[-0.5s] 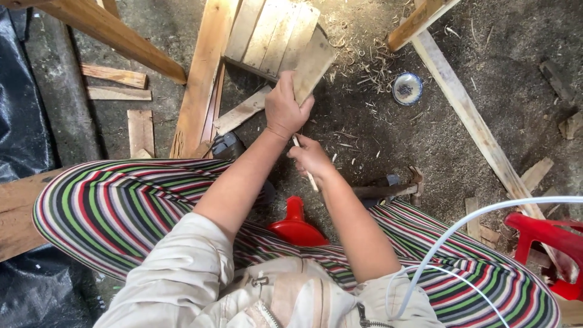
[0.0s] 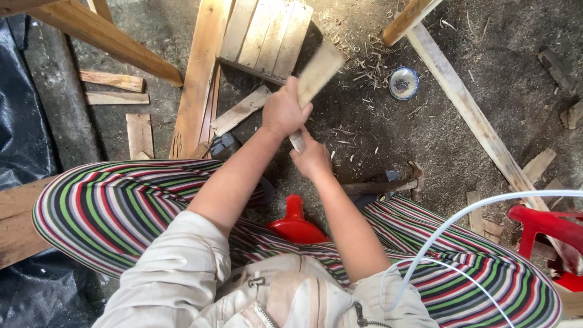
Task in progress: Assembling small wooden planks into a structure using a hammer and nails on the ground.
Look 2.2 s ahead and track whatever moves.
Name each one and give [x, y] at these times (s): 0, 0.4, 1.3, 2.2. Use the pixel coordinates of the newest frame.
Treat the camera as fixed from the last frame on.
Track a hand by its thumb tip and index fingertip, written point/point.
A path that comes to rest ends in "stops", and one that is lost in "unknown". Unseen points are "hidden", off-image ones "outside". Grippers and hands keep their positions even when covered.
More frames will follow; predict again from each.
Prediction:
flat pale wooden plank: [312, 78] [289, 73] [271, 89] [263, 101]
small narrow wood strip: [300, 144] [298, 140] [367, 117] hidden
left hand: [307, 102]/[293, 89] [294, 98]/[278, 87] [289, 95]/[281, 99] [263, 106]/[264, 99]
right hand: [294, 151]/[303, 128] [295, 149]/[302, 125] [361, 138]/[376, 122] outside

